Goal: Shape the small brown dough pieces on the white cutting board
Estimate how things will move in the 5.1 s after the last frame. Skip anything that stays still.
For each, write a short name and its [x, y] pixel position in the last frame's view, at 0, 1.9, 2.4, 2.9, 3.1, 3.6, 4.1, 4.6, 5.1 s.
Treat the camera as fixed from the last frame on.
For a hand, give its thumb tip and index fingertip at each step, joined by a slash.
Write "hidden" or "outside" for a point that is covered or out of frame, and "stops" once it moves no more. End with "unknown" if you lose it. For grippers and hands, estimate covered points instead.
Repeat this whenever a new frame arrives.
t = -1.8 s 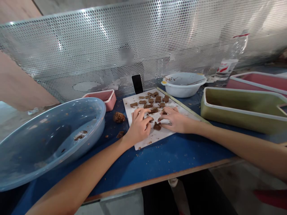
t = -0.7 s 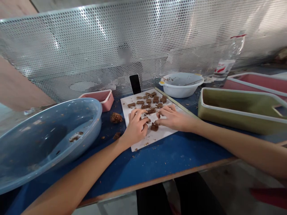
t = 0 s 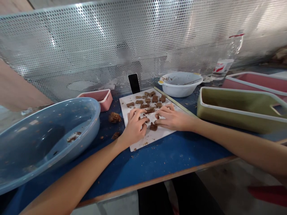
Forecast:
left hand: [144, 122]/[149, 123] [144, 122]/[149, 124] [144, 123]/[149, 124] [148, 126]/[152, 127] [147, 126]/[152, 128] [149, 127]/[151, 128] [151, 127]/[152, 127] stops

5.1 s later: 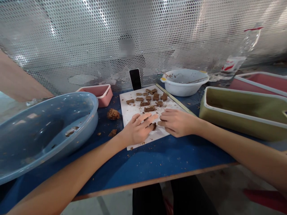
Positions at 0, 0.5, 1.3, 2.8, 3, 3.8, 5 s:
left hand: [150, 128]/[153, 127] [150, 128]/[153, 127] [147, 126]/[149, 128] [142, 122]/[150, 121] stops
right hand: [163, 126]/[160, 126] [163, 127]/[159, 126] [166, 127]/[156, 130] [165, 127]/[155, 130] [166, 128]/[155, 131] [161, 131]/[149, 130] [161, 130]/[149, 129]

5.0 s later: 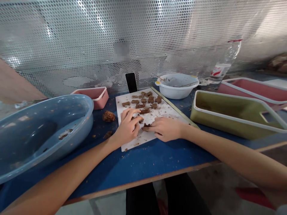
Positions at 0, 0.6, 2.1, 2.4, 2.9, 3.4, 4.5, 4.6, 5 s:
left hand: [137, 123]/[143, 121] [136, 121]/[142, 120] [136, 121]/[142, 121] [136, 121]/[142, 121] [136, 122]/[142, 122] [135, 122]/[142, 123] [142, 129]/[146, 128] stops
right hand: [155, 131]/[144, 131] [156, 130]/[145, 131] [156, 129]/[149, 133] [156, 129]/[149, 133] [159, 125]/[151, 130] [158, 128]/[148, 131] [158, 123]/[153, 126] [158, 123]/[153, 126] [157, 125]/[153, 127]

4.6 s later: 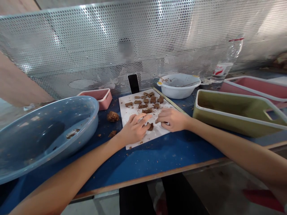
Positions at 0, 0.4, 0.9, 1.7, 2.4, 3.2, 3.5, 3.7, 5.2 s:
right hand: [160, 122]/[156, 125] [160, 124]/[156, 126] [159, 125]/[155, 127] [160, 122]/[155, 124] [153, 124]/[150, 124] [153, 125]/[151, 124] [152, 125]/[151, 126] [153, 126]/[151, 125] [152, 125]/[155, 124]

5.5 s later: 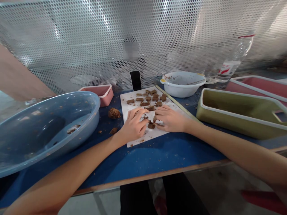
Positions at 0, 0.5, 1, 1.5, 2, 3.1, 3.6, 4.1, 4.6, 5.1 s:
right hand: [154, 123]/[157, 122] [154, 123]/[154, 123] [154, 123]/[154, 124] [157, 122]/[156, 121] [160, 123]/[160, 124] [160, 125]/[161, 125] [160, 126]/[158, 127] [161, 126]/[157, 127] [161, 125]/[156, 127] [161, 122]/[157, 125]

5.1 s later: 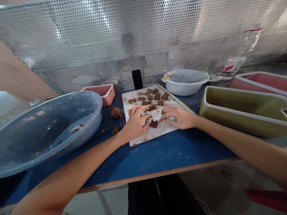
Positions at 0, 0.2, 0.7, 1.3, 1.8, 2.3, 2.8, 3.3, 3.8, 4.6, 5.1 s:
left hand: [147, 120]/[150, 119] [145, 120]/[149, 120] [152, 121]/[151, 119] [152, 120]/[151, 119] [141, 120]/[148, 116] [141, 120]/[149, 117] [141, 120]/[149, 117] stops
right hand: [164, 120]/[159, 123] [163, 120]/[160, 123] [162, 118]/[159, 120] [160, 118]/[159, 118] [152, 127]/[157, 123] [153, 126]/[155, 123] [155, 124]/[155, 118] [156, 120]/[157, 119] [156, 120]/[157, 119] [156, 120]/[156, 120] [156, 120]/[156, 122]

